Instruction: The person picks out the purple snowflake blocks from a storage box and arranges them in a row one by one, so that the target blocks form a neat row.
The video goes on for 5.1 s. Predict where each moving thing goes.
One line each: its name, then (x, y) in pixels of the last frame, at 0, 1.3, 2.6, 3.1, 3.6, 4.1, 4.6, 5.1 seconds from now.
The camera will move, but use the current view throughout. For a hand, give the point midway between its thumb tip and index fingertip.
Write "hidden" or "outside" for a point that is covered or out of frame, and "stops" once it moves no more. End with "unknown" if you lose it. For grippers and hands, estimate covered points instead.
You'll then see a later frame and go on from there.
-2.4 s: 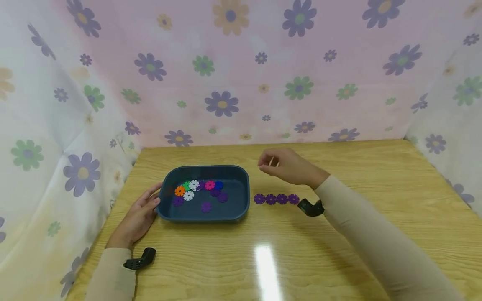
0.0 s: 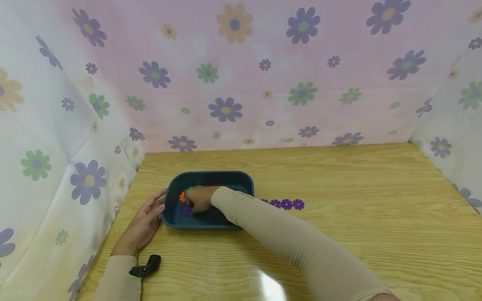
purple snowflake block: (188, 211) (273, 160) (310, 201) stops
right hand: (193, 212) (283, 162) (316, 199) (315, 200) (314, 200) (314, 197) (305, 185) (259, 171)

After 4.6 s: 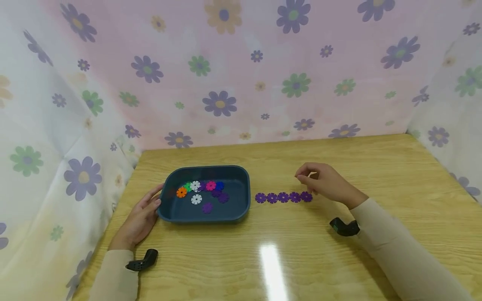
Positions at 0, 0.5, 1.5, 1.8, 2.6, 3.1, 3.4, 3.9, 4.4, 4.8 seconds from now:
purple snowflake block: (202, 187) (202, 187) (202, 187) (202, 187) (200, 190) (199, 192) (199, 192) (196, 185) (232, 165) (271, 171)
right hand: (300, 178) (253, 164) (201, 181) (202, 184) (202, 188) (205, 193) (206, 192) (205, 186) (237, 168) (278, 172)

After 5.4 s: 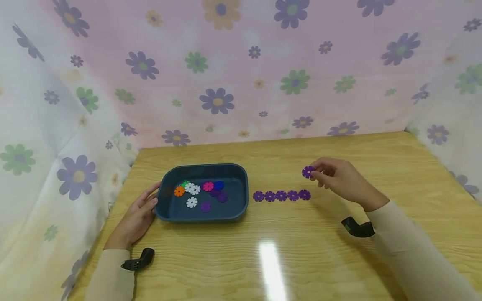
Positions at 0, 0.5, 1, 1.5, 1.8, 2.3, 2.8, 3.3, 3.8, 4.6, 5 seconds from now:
purple snowflake block: (308, 172) (315, 184) (317, 193) stops
right hand: (314, 174) (320, 183) (322, 191) (320, 193) (321, 193) (321, 193) (311, 184) (271, 185) (227, 192) (201, 196) (204, 204)

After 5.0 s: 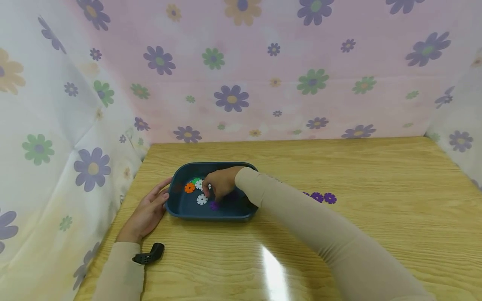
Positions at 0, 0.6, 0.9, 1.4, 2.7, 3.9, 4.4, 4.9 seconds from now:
purple snowflake block: (214, 205) (214, 205) (214, 205) (217, 195) (335, 174) (344, 193) stops
right hand: (215, 203) (217, 207) (217, 207) (221, 191) (340, 173) (349, 191) (348, 196) (347, 195)

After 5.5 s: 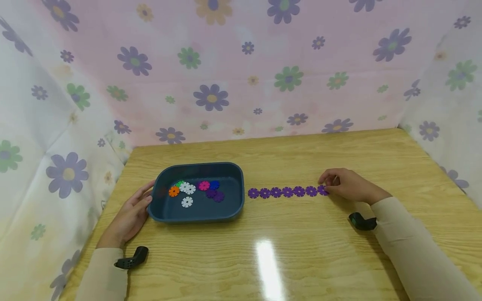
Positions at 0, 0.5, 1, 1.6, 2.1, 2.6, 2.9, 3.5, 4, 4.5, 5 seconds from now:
pink snowflake block: (204, 186) (204, 186) (204, 186) (204, 186) (204, 186) (204, 186) (204, 186) (205, 194) (206, 197) (205, 202) (205, 207)
right hand: (327, 188) (321, 179) (290, 176) (231, 176) (203, 180) (201, 183) (202, 184) (201, 185) (203, 189) (204, 192) (202, 194)

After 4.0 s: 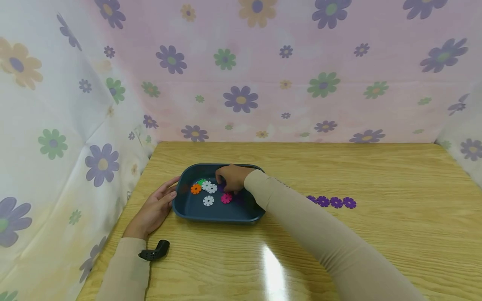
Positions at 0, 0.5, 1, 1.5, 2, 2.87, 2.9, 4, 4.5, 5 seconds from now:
purple snowflake block: (224, 186) (223, 190) (222, 194) (223, 184) (252, 166) (330, 184) (332, 184) (365, 194) (365, 202) (363, 201)
right hand: (225, 190) (226, 192) (225, 195) (227, 185) (258, 168) (340, 186) (342, 186) (370, 192) (369, 199) (367, 198)

